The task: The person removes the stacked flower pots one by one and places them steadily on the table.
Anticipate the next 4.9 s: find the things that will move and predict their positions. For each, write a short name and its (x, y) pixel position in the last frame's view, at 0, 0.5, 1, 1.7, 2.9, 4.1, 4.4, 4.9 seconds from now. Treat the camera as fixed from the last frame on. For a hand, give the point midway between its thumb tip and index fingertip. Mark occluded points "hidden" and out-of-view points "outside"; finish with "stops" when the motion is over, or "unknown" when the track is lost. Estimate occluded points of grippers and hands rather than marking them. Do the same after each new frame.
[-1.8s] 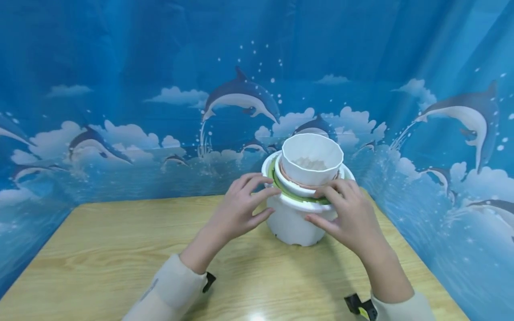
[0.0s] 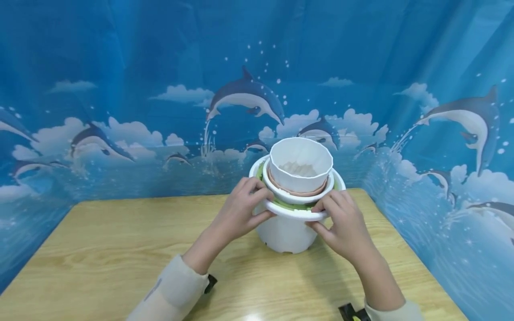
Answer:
white faceted flower pot: (300, 165) (288, 169) (274, 175) (255, 186) (247, 202) (246, 199) (247, 200) (255, 193)
peach faceted flower pot: (298, 185) (285, 192) (272, 198) (253, 212) (245, 228) (248, 210) stops
small white round-rimmed flower pot: (298, 192) (285, 198) (272, 205) (253, 219) (247, 237) (248, 220) stops
large white pot with nested green pots: (294, 210) (282, 216) (269, 223) (251, 236) (245, 252) (246, 246) stops
left hand: (274, 208) (262, 216) (248, 226) (227, 248) (219, 271) (216, 263) stops
right hand: (311, 219) (300, 225) (289, 233) (275, 247) (270, 267) (259, 219) (262, 222) (270, 223)

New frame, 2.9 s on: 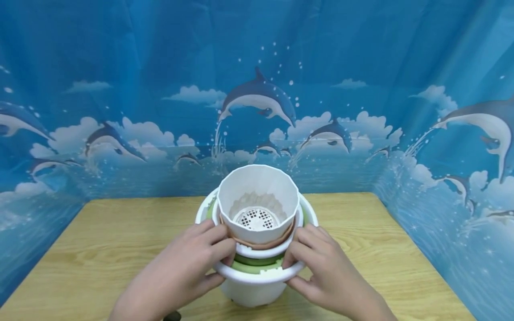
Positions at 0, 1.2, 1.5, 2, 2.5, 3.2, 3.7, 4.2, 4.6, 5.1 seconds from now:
white faceted flower pot: (258, 204) (257, 201) (258, 202) (267, 194) (279, 186) (298, 170) (313, 162) (325, 160) (331, 162) (327, 173)
peach faceted flower pot: (257, 231) (261, 213) stops
small white round-rimmed flower pot: (258, 240) (259, 222) stops
right hand: (283, 272) (272, 222) (275, 226) (283, 227) (301, 222) (323, 209) (336, 200) (344, 190) (343, 183) (329, 185)

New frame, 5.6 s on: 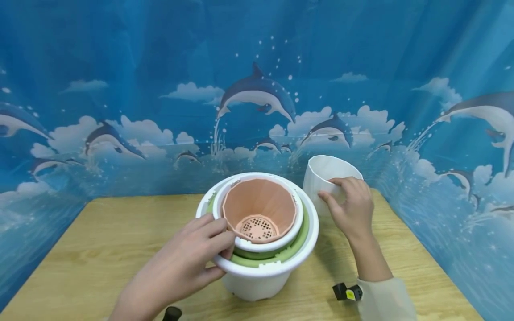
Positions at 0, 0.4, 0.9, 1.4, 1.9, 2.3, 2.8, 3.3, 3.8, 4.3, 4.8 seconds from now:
white faceted flower pot: (330, 184) (335, 192) (339, 198) (345, 196) (351, 195) (360, 191) (367, 189) stops
right hand: (325, 188) (327, 192) (329, 199) (333, 202) (337, 198) (347, 194) (354, 190) (356, 188) (353, 182) (316, 178) (285, 215)

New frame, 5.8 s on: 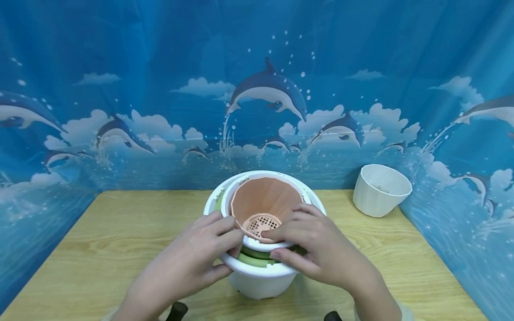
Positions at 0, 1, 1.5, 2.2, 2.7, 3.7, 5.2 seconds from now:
peach faceted flower pot: (267, 210) (268, 209) (268, 206) (269, 205) (268, 201) (288, 174) (330, 152)
right hand: (266, 247) (267, 247) (268, 244) (276, 233) (281, 225) (315, 207) (353, 183)

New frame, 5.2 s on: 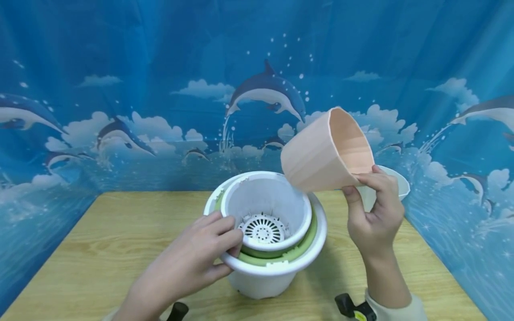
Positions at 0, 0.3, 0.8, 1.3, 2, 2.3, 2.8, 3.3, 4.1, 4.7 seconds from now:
peach faceted flower pot: (328, 152) (334, 153) (337, 159) (336, 165) (333, 173) (332, 178) (332, 184) (334, 189) stops
right hand: (351, 182) (353, 178) (352, 176) (348, 177) (342, 180) (339, 183) (338, 187) (337, 191) (334, 194) (333, 195)

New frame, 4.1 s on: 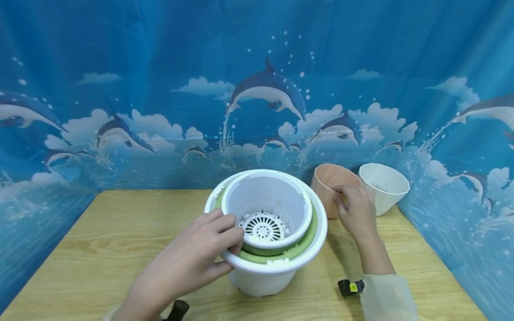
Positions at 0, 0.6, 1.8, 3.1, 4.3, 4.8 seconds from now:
right hand: (335, 193) (333, 193) (332, 189) (274, 243) (276, 243) (276, 238)

